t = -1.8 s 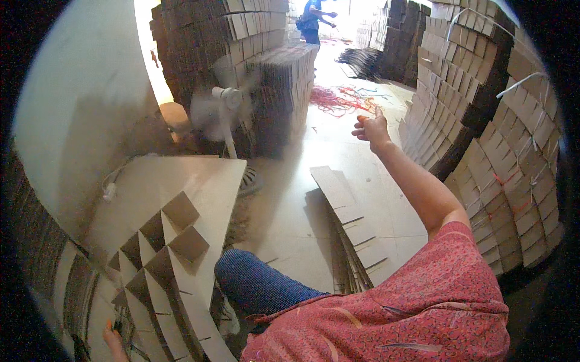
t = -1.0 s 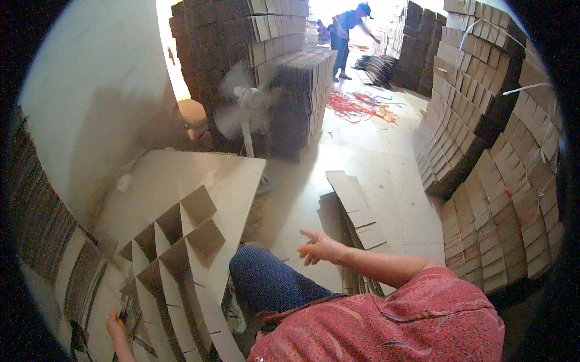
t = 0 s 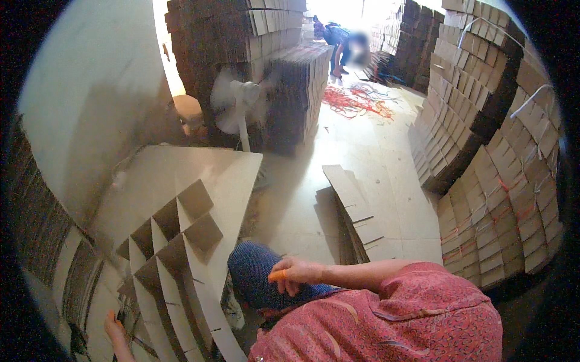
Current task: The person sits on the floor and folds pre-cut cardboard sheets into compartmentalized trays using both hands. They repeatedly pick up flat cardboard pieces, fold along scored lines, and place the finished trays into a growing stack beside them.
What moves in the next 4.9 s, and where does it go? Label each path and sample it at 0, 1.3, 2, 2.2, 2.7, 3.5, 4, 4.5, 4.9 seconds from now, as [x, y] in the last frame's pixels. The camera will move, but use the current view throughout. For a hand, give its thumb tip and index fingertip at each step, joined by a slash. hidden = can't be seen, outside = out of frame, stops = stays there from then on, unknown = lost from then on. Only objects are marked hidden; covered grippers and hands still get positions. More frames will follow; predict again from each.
cardboard divider grid: [174, 261] [174, 261] [174, 261] [174, 261] [174, 261] [174, 261] [174, 261] [180, 300] [178, 292]
short slotted cardboard strip: hidden hidden hidden hidden hidden hidden [128, 291] [144, 256] [146, 265]
left hand: [109, 313]/[112, 309] [110, 314]/[111, 310] [118, 317]/[113, 307] [116, 318]/[112, 309] [110, 315]/[114, 312] [114, 313]/[114, 307] [140, 314]/[137, 295] [150, 329]/[138, 324] [144, 320]/[141, 314]
right hand: [267, 274]/[274, 281] [280, 248]/[276, 240] [284, 245]/[287, 229] [326, 183]/[336, 172] [325, 181]/[335, 171] [269, 264]/[264, 254] [205, 266]/[195, 271] [216, 226]/[214, 226] [213, 234]/[209, 233]

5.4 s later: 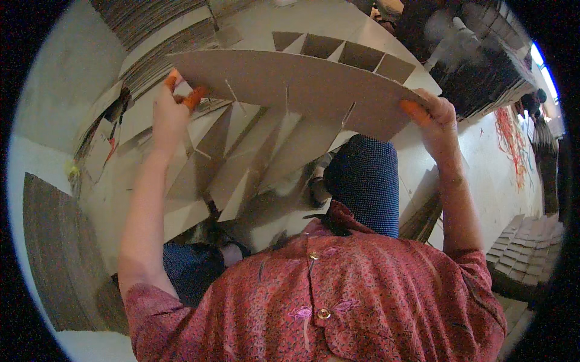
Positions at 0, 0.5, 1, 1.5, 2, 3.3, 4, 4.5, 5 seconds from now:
cardboard divider grid: [276, 127] [279, 125] [299, 127] [311, 100] [311, 102] [297, 101] [275, 98] stops
short slotted cardboard strip: [295, 83] [290, 82] [291, 104] [294, 109] [298, 106] [303, 93] [295, 93] hidden hidden
short slotted cardboard strip: hidden hidden hidden [170, 95] [170, 95] [168, 106] [162, 91] [239, 108] [246, 107]
left hand: [199, 88]/[186, 77] [196, 87]/[194, 81] [207, 106]/[204, 103] [256, 128]/[242, 123] [255, 135]/[247, 136] [194, 108]/[188, 96] [179, 87]/[180, 75] [178, 93]/[171, 87] [183, 92]/[181, 86]
right hand: [404, 103]/[401, 101] [397, 100]/[393, 94] [381, 120]/[379, 119] [363, 144]/[351, 111] [366, 148]/[346, 116] [366, 116]/[354, 91] [328, 99]/[320, 84] [346, 121]/[344, 116] [346, 130]/[342, 124]

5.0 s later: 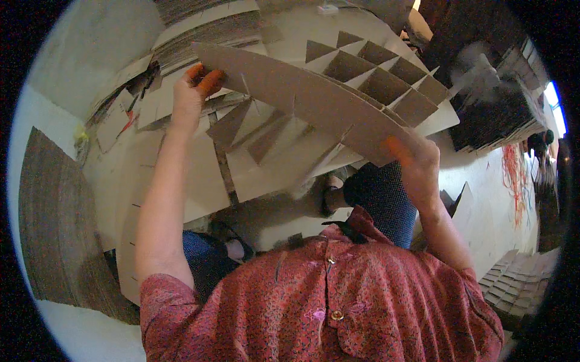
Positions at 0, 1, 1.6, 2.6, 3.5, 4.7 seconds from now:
cardboard divider grid: [343, 91] [382, 142] [520, 184] [456, 205] stops
short slotted cardboard strip: hidden [201, 85] [216, 87] [385, 164] [366, 164] [257, 185]
left hand: [219, 72]/[218, 67] [334, 136]/[346, 137] [224, 109]/[219, 88] [311, 215]/[325, 195] [142, 180]/[141, 177] [279, 167]/[267, 167]
right hand: [388, 140]/[384, 135] [364, 167]/[370, 138] [477, 231]/[494, 218] [354, 182]/[345, 180] [346, 196]/[344, 191] [360, 164]/[361, 163]

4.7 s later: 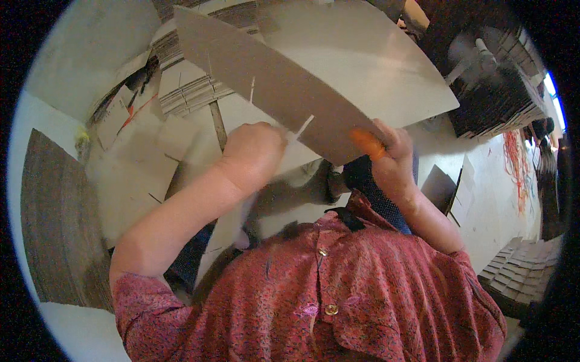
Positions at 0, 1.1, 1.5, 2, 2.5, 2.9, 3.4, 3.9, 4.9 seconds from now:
short slotted cardboard strip: [272, 81] [231, 114] [237, 115] [236, 131] [243, 130] [246, 114] [284, 86] [332, 63] [345, 74]
long slotted cardboard strip: [240, 204] [268, 205] [270, 209] [264, 214] [267, 215] [267, 220] [285, 199] [307, 161] [303, 134]
long slotted cardboard strip: hidden [159, 201] [233, 209] [236, 200] [247, 201] [247, 197] [263, 172] [287, 138] [291, 119]
long slotted cardboard strip: hidden hidden hidden [133, 187] [148, 194] [197, 198] [220, 168] [261, 121] [279, 110]
short slotted cardboard strip: hidden [208, 62] [208, 62] [208, 62] [208, 62] [208, 62] [208, 62] [208, 62] [342, 27]
left hand: [282, 146]/[270, 147] [171, 141]/[168, 143] [256, 139]/[250, 142] [187, 139]/[173, 134] [149, 165]/[145, 170] [226, 128]/[220, 133] [243, 103]/[237, 107] [243, 72]/[232, 63] [301, 77]/[297, 64]
right hand: [355, 134]/[356, 134] [307, 123]/[300, 116] [310, 130]/[300, 121] [297, 135]/[281, 111] [302, 141]/[287, 121] [314, 135]/[296, 111] [336, 114]/[320, 93] [358, 79]/[345, 64] [397, 68]/[396, 52]

